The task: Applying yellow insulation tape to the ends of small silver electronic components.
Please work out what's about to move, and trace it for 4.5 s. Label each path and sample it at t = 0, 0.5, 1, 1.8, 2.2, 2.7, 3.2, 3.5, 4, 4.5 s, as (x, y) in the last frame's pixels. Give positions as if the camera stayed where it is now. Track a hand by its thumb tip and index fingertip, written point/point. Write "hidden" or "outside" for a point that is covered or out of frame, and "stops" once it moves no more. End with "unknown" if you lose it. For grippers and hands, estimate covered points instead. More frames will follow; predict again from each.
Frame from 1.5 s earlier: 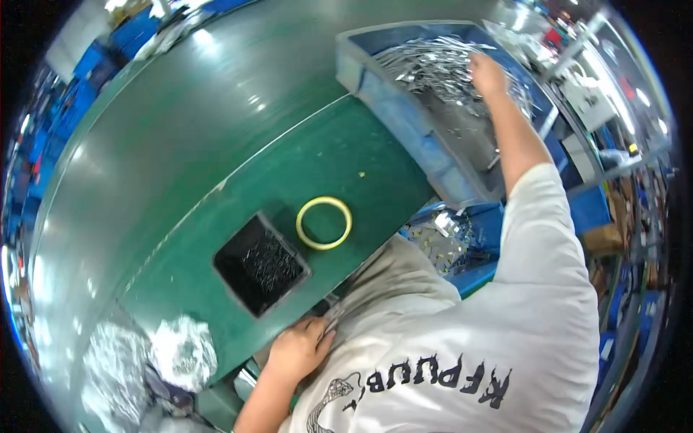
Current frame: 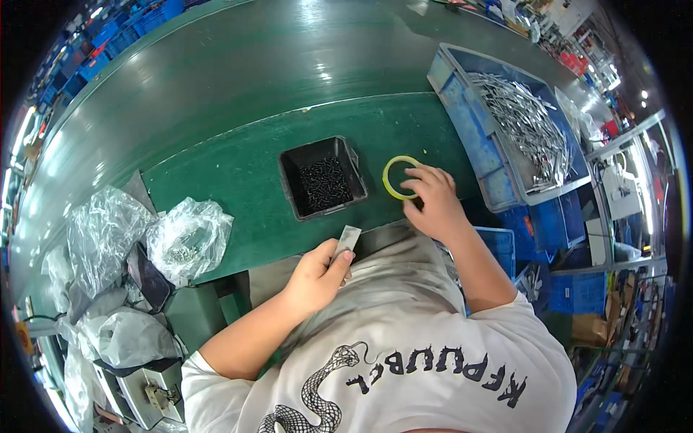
yellow tape roll: (404, 178) (388, 204) (368, 228) (369, 234) (370, 241) (368, 244) (384, 253) (385, 252) (383, 254) (373, 244)
flat silver metal strip: (345, 246) (314, 239) (315, 249) (325, 257) (334, 262) (331, 254) (349, 253) (350, 255) (344, 263) (334, 248)
left hand: (350, 256)/(351, 261) (342, 252)/(330, 254) (346, 259)/(341, 240) (343, 260)/(341, 250) (345, 270)/(344, 258) (346, 264)/(339, 256) (344, 257)/(347, 261) (347, 260)/(349, 260) (354, 274)/(343, 258) (337, 251)/(342, 245)
right hand: (410, 201)/(409, 190) (390, 231)/(394, 225) (371, 263)/(370, 257) (369, 268)/(368, 260) (369, 274)/(368, 264) (370, 263)/(362, 256) (370, 254)/(370, 252) (370, 253)/(371, 252) (365, 256)/(367, 246) (377, 259)/(359, 240)

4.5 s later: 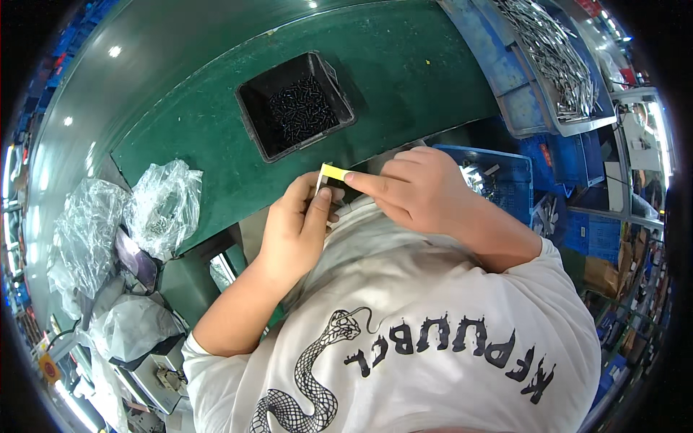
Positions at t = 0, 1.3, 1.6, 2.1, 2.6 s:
flat silver metal strip: (322, 187) (324, 188) (318, 182) (315, 193) (315, 216)
left hand: (325, 192)/(332, 182) (329, 198)/(320, 158) (318, 190)/(317, 156) (311, 186)/(322, 162) (313, 185)/(319, 182)

